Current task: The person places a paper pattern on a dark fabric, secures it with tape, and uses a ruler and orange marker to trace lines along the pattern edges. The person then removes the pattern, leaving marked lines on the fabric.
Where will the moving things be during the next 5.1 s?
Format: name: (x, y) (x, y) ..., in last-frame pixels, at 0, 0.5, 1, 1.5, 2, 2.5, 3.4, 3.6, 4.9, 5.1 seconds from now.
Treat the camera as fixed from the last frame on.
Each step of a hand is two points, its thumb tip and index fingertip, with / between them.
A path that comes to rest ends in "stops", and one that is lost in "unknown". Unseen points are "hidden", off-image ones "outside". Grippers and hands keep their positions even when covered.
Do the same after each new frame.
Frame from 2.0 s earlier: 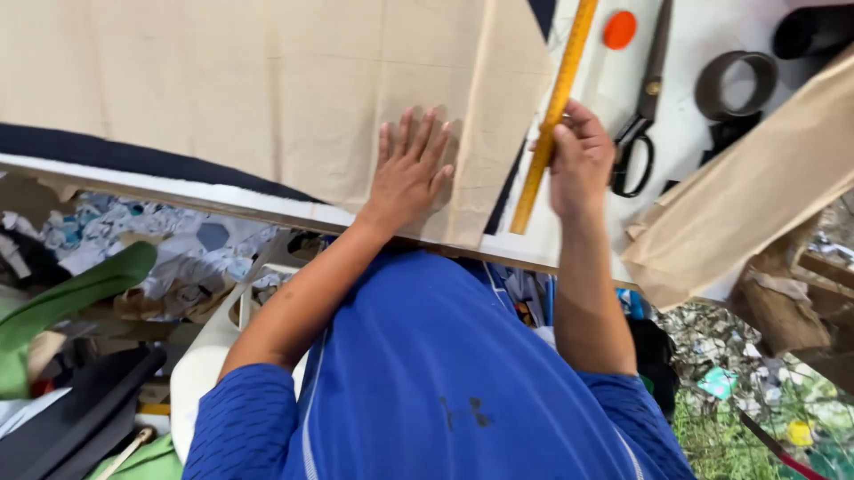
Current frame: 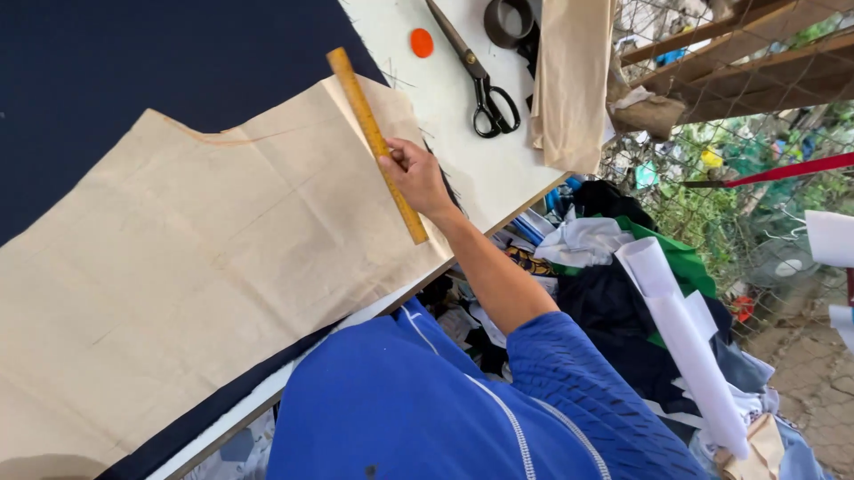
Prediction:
small dark ring weight: (510, 20) (516, 15) (380, 121) (314, 229) (314, 229) (316, 239) (300, 248) (290, 253) outside outside
beige paper trouser pattern: (200, 267) (200, 267) (200, 267) (200, 267) (210, 272) (209, 268) (168, 300) stops
right hand: (379, 158)/(383, 139) (495, 39)/(499, 28) (402, 151)/(396, 155) (402, 149)/(394, 139) (408, 95)/(415, 98) (414, 92)/(419, 98) (323, 191)/(320, 149) (309, 207)/(304, 158) (301, 220)/(295, 165) (304, 220)/(297, 166)

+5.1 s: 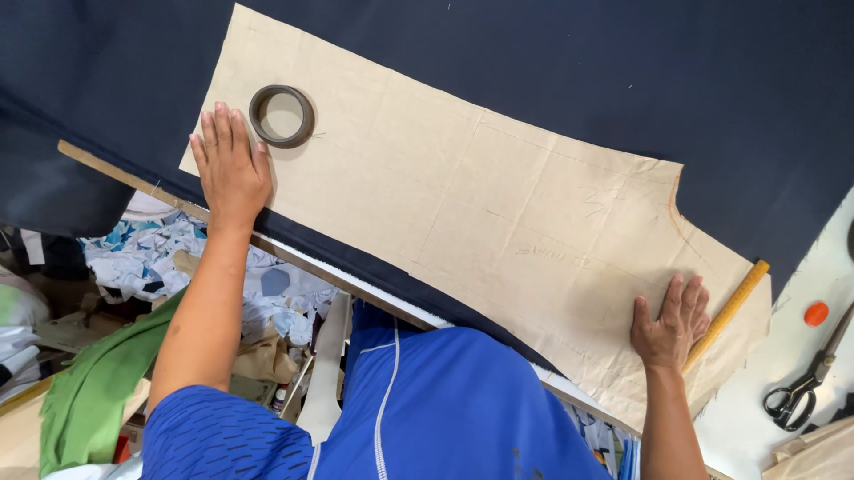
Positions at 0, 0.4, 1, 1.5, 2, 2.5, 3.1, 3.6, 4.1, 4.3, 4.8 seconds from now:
yellow ruler: (723, 317) (723, 317) (723, 317) (723, 317) (723, 317) (723, 317) (736, 323) (764, 341) (786, 364) stops
small dark ring weight: (282, 116) (282, 116) (282, 116) (288, 114) (284, 109) (271, 102) stops
beige paper trouser pattern: (474, 211) (474, 211) (479, 213) (489, 208) (489, 211) (444, 196) (444, 196) (444, 196) (444, 196) (664, 294) (710, 322)
left hand: (259, 142)/(235, 108) (244, 106)/(235, 91) (220, 94)/(212, 91) (221, 88)/(216, 93) (227, 79)/(219, 87) (256, 113)/(249, 125) (539, 274)/(544, 268) (673, 354)/(676, 343) (691, 364)/(695, 353) (689, 365)/(697, 354) (682, 365)/(696, 353)
right hand: (640, 299)/(680, 273) (642, 300)/(682, 274) (446, 208)/(446, 182) (301, 134)/(302, 138) (294, 128)/(295, 133) (434, 213)/(439, 186) (676, 354)/(708, 353) (722, 380)/(736, 376) (716, 424)/(711, 418) (687, 428)/(681, 425) (695, 426)/(690, 426)

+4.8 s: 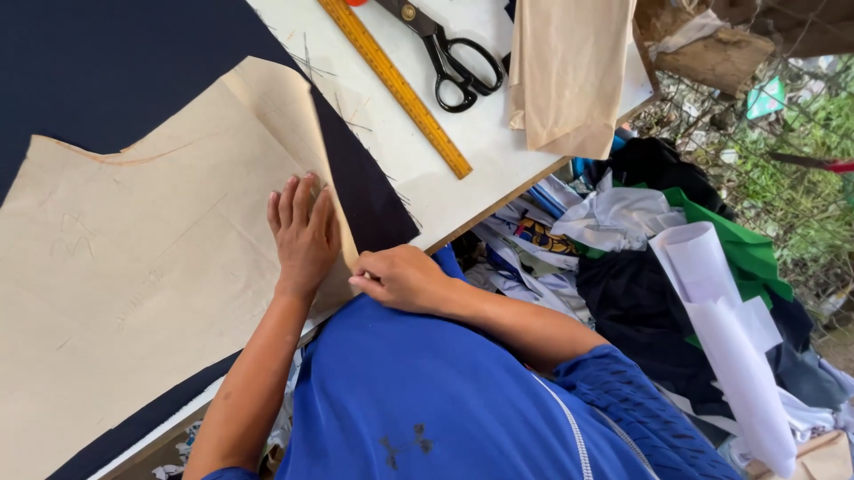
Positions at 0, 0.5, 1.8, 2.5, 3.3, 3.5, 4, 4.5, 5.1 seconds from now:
yellow ruler: (394, 83) (394, 83) (394, 83) (394, 83) (394, 83) (394, 83) (374, 95) (288, 186) (317, 172)
large dark ring weight: hidden hidden (138, 128) (149, 289) (160, 294) stops
beige paper trouser pattern: (160, 267) (206, 243) stops
left hand: (336, 210)/(328, 188) (336, 216)/(326, 193) (337, 216)/(323, 198) (333, 196)/(325, 202) (349, 218)/(332, 191) (357, 218)/(337, 190) (413, 202)/(401, 176) (336, 223)/(312, 207) (358, 212)/(304, 164)
right hand: (355, 278)/(360, 276) (375, 111)/(377, 100) (219, 182)/(216, 177) (206, 302)/(209, 299) (468, 231)/(474, 214) (458, 193)/(469, 166) (444, 184)/(444, 170) (379, 196)/(367, 174) (367, 164)/(351, 136)

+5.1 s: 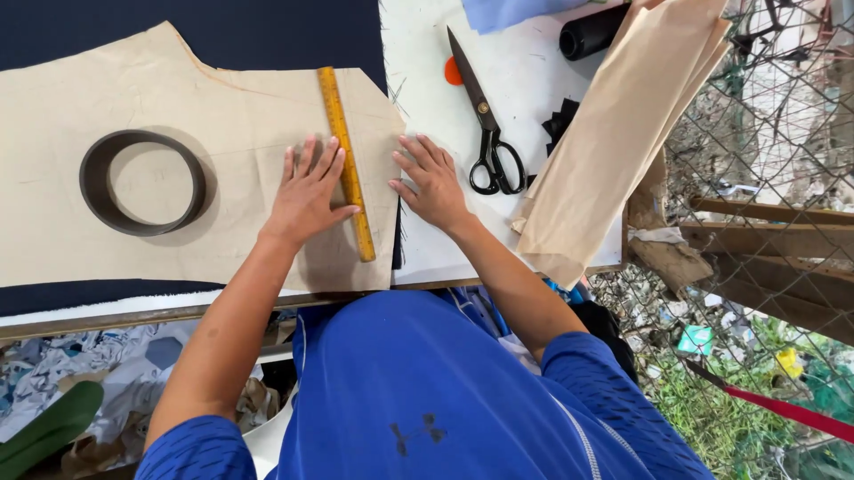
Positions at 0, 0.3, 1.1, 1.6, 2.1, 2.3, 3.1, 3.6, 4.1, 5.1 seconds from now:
orange tailor's chalk: (454, 71) (454, 71) (454, 66) (423, 114) (400, 132) (400, 137) hidden hidden hidden (391, 193)
black tailor's scissors: (487, 123) (479, 97) (514, 98) stops
left hand: (359, 213)/(342, 152) (369, 209)/(354, 148) stops
right hand: (390, 181)/(391, 154) (445, 148)/(454, 124) (459, 70)/(454, 53) (427, 116)/(429, 101) (396, 138)/(396, 122) (391, 145)/(386, 130) (388, 150)/(378, 142) (387, 166)/(379, 156) (386, 168)/(380, 158) (387, 201)/(384, 187)

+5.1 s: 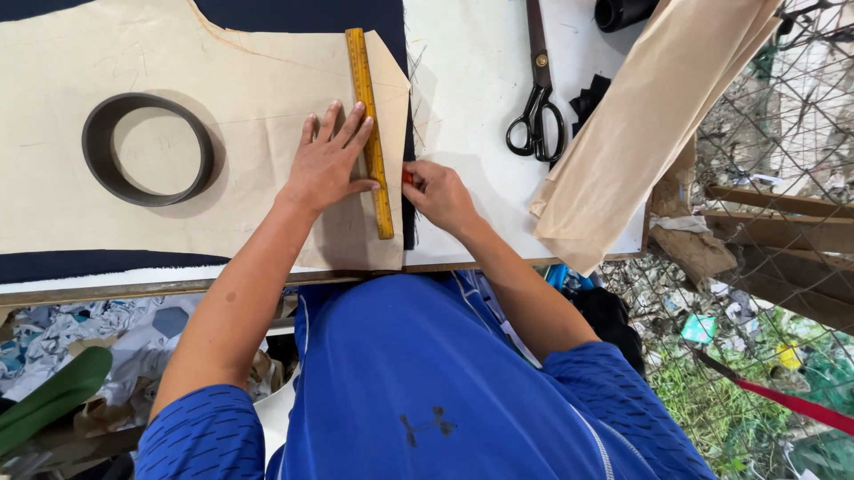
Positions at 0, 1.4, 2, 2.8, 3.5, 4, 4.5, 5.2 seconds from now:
orange tailor's chalk: (407, 177) (382, 70) (373, 32) (375, 31) (394, 174) (404, 227) (404, 239) (437, 233)
right hand: (402, 185)/(400, 171) (380, 74)/(377, 62) (375, 29)/(374, 17) (373, 27)/(376, 30) (395, 174)/(398, 164) (402, 226)/(406, 216) (401, 240)/(408, 235) (432, 212)/(428, 213)

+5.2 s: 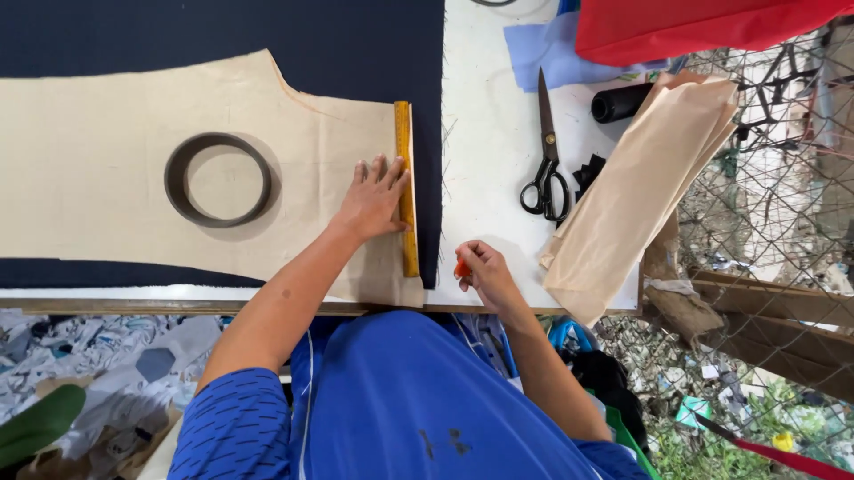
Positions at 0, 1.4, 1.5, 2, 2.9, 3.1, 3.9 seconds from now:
yellow ruler: (407, 189) (354, 158) (348, 152) (352, 116) (366, 104) stops
orange tailor's chalk: (462, 268) (457, 249) (462, 246) (464, 220) (438, 88) stops
left hand: (409, 230)/(409, 174) (365, 186)/(341, 148) (363, 179)/(334, 143) (382, 149)/(376, 125) (404, 141)/(408, 111) stops
right hand: (459, 249)/(455, 251) (439, 259)/(427, 244) (444, 255)/(431, 242) (450, 228)/(450, 229) (440, 95)/(436, 77) (440, 95)/(435, 78) (438, 94)/(431, 83)

